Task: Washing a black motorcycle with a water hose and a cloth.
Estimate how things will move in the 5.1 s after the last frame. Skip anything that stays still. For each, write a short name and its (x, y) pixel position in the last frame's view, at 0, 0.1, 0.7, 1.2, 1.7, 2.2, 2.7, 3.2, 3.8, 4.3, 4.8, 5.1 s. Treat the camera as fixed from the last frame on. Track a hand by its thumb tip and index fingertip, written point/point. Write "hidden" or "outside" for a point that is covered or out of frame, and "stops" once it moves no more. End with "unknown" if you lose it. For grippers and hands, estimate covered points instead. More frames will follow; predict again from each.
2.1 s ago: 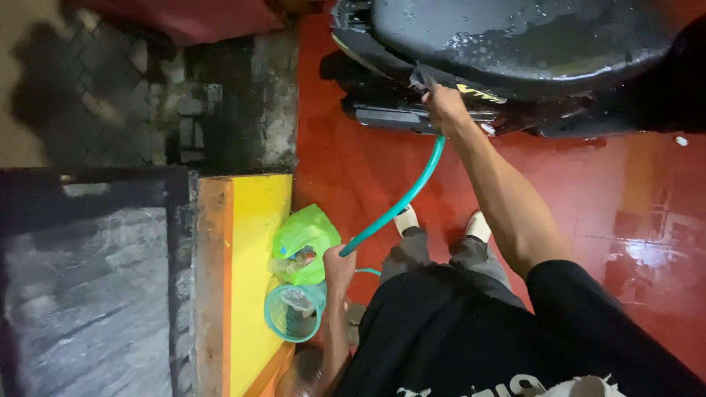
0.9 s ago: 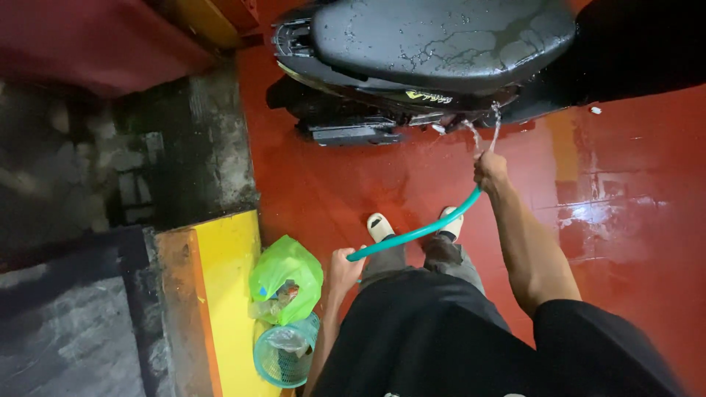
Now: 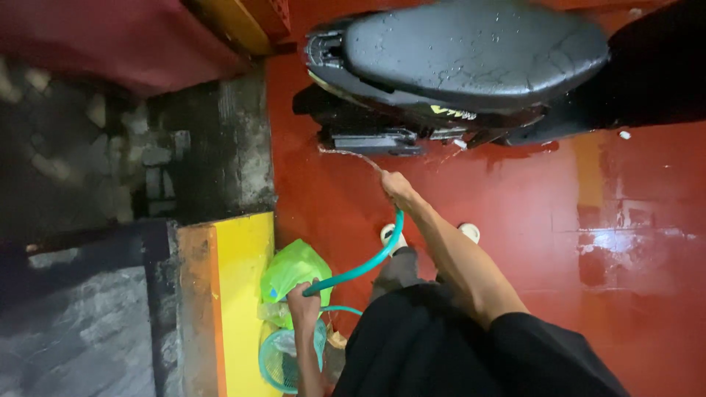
teal garden hose: (371, 265) (383, 262) (407, 239) (439, 238) (561, 225) outside outside outside outside outside outside outside
left hand: (317, 279)/(312, 299) (328, 273)/(325, 291) (353, 258)/(349, 275) (382, 267)/(379, 277) (493, 262)/(481, 272) (641, 258)/(607, 275) (677, 244)/(642, 264) (626, 199)/(599, 220) (591, 189)/(569, 213) (651, 198)/(637, 224) outside outside
right hand: (384, 174)/(386, 187) (403, 179)/(405, 187) (444, 138)/(434, 151) (488, 130)/(477, 140) (683, 132)/(668, 139) outside outside outside outside outside outside outside

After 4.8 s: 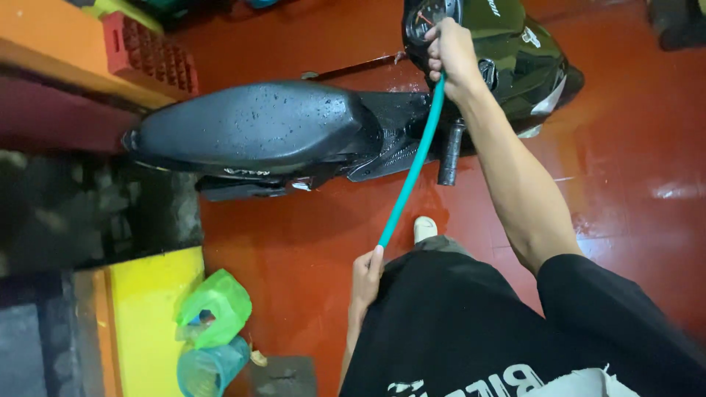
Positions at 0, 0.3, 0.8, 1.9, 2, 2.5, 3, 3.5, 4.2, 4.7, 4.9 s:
teal garden hose: (418, 163) (437, 166) (450, 184) (532, 106) (534, 101) (541, 103) (564, 117) (544, 170) (600, 152) (612, 142) (620, 125)
left hand: (378, 248)/(378, 270) (400, 251)/(397, 272) (418, 263)/(415, 284) (508, 199)/(508, 224) (517, 194)/(519, 217) (555, 155)/(558, 178) (580, 149)/(567, 184) (554, 209)/(545, 236) (627, 185)/(625, 216) (663, 169)/(673, 195) (680, 151)/(693, 174)
right hand: (440, 26)/(427, 33) (455, 21)/(443, 32) (461, 33)/(450, 47) outside/(482, 1) outside/(478, 0) (469, 32)/(462, 51) (522, 37)/(515, 53) (490, 96)/(486, 114) (526, 97)/(525, 109) (516, 97)/(518, 110) (513, 87)/(517, 101)

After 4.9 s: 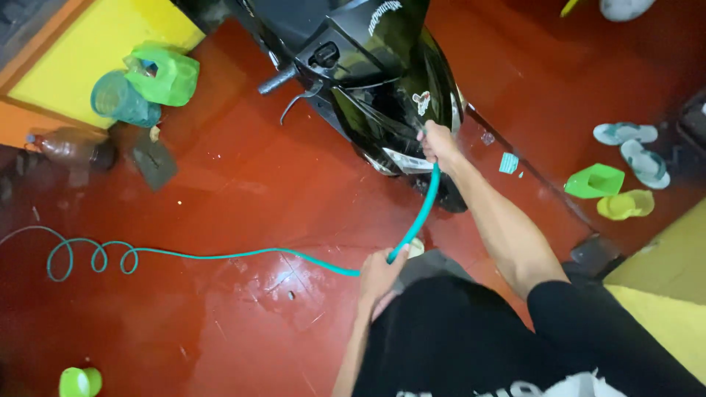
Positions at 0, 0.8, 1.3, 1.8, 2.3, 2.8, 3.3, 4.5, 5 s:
teal garden hose: (422, 216) (520, 201) (530, 200) (525, 176) (447, 148) (397, 125) (396, 89) (382, 126) (388, 209)
left hand: (408, 254)/(397, 274) (532, 241)/(521, 270) (552, 233)/(545, 260) (533, 222)/(531, 250) (443, 193)/(439, 216) (370, 169)/(369, 173) (348, 128)/(355, 127) (322, 137)/(332, 144) (341, 203)/(346, 205)
right hand: (428, 129)/(420, 141) (486, 120)/(492, 125) (484, 118)/(480, 130) (489, 80)/(493, 97) (453, 42)/(444, 55) (432, 34)/(419, 44) (438, 44)/(459, 19) (447, 116)/(441, 102) (459, 192)/(452, 190)

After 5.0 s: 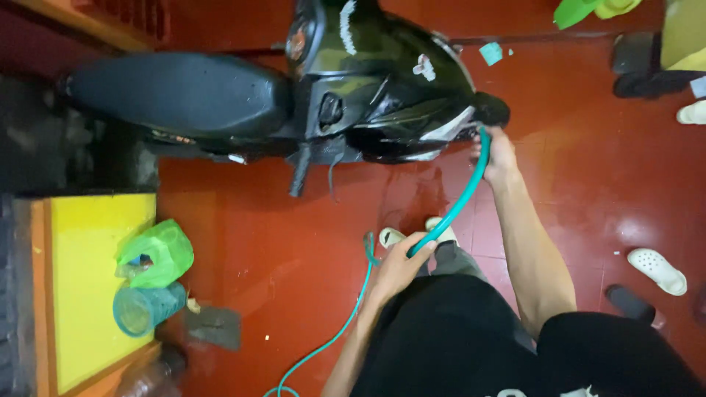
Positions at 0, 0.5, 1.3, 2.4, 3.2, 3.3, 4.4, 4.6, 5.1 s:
teal garden hose: (461, 203) (472, 213) (372, 191) (239, 285) (212, 181) (213, 174) (89, 164) (83, 174) (63, 203)
left hand: (433, 248)/(436, 243) (451, 251)/(452, 246) (376, 248)/(382, 239) (251, 336)/(255, 323) (201, 232)/(211, 224) (203, 220)/(213, 212) (54, 200)/(82, 210) (36, 206)/(62, 215) (27, 233)/(45, 244)
right hand: (487, 124)/(479, 129) (489, 147)/(483, 150) (354, 81)/(355, 77) (185, 204)/(189, 199) (200, 99)/(194, 97) (199, 90)/(195, 86) (94, 81)/(97, 83) (102, 96)/(104, 97) (92, 135)/(96, 133)

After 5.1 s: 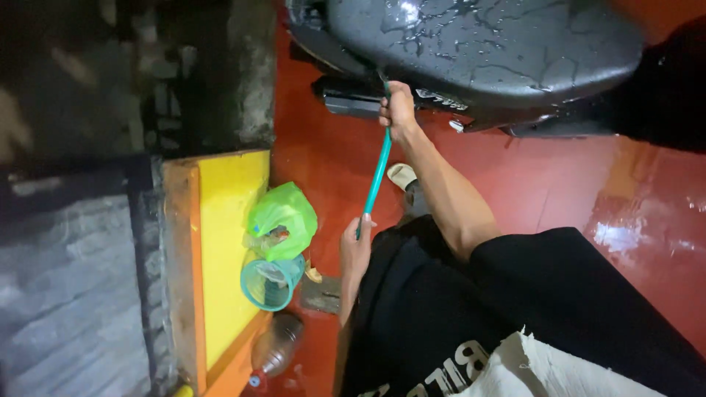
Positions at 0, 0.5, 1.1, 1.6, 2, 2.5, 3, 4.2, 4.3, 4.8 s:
teal garden hose: (377, 176) (432, 178) (415, 210) (480, 233) (519, 248) (500, 254) (542, 267) (449, 254) (451, 253) (460, 260)
left hand: (368, 217)/(375, 228) (408, 210)/(407, 221) (393, 256)/(387, 271) (451, 267)/(428, 278) (498, 291)/(477, 304) (485, 300)/(474, 312) (513, 302)/(494, 314) (425, 291)/(416, 305) (425, 290)/(415, 304) (431, 297)/(419, 307)
right hand: (392, 85)/(391, 82) (484, 102)/(481, 107) (453, 121)/(449, 115) (549, 162)/(553, 167) (560, 158)/(559, 164) (528, 167)/(526, 165) (633, 206)/(628, 203) (483, 161)/(484, 160) (498, 166)/(500, 166) (517, 186)/(521, 188)

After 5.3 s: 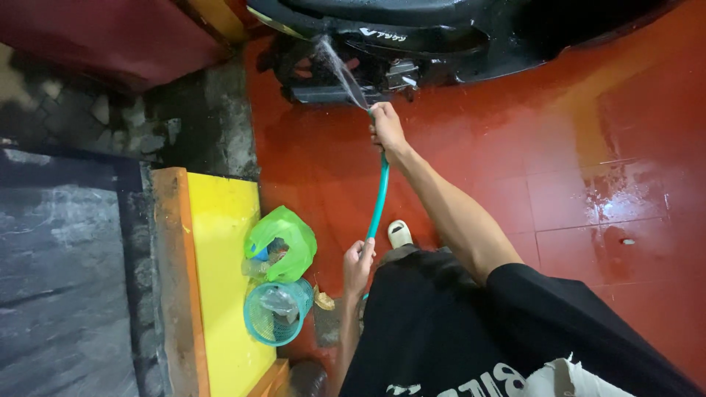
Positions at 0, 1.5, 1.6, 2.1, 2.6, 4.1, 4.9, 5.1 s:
teal garden hose: (381, 198) (489, 192) (497, 189) (522, 168) (601, 98) (685, 47) (681, 71) (683, 79)
left hand: (371, 240)/(373, 256) (453, 222)/(438, 236) (458, 221)/(443, 234) (478, 198)/(467, 214) (557, 138)/(540, 162) (656, 91)/(627, 118) (642, 113)/(611, 137) (647, 118)/(615, 141)
right hand: (374, 109)/(372, 109) (572, 127)/(573, 132) (584, 121)/(585, 125) (635, 92)/(627, 91) outside outside outside outside

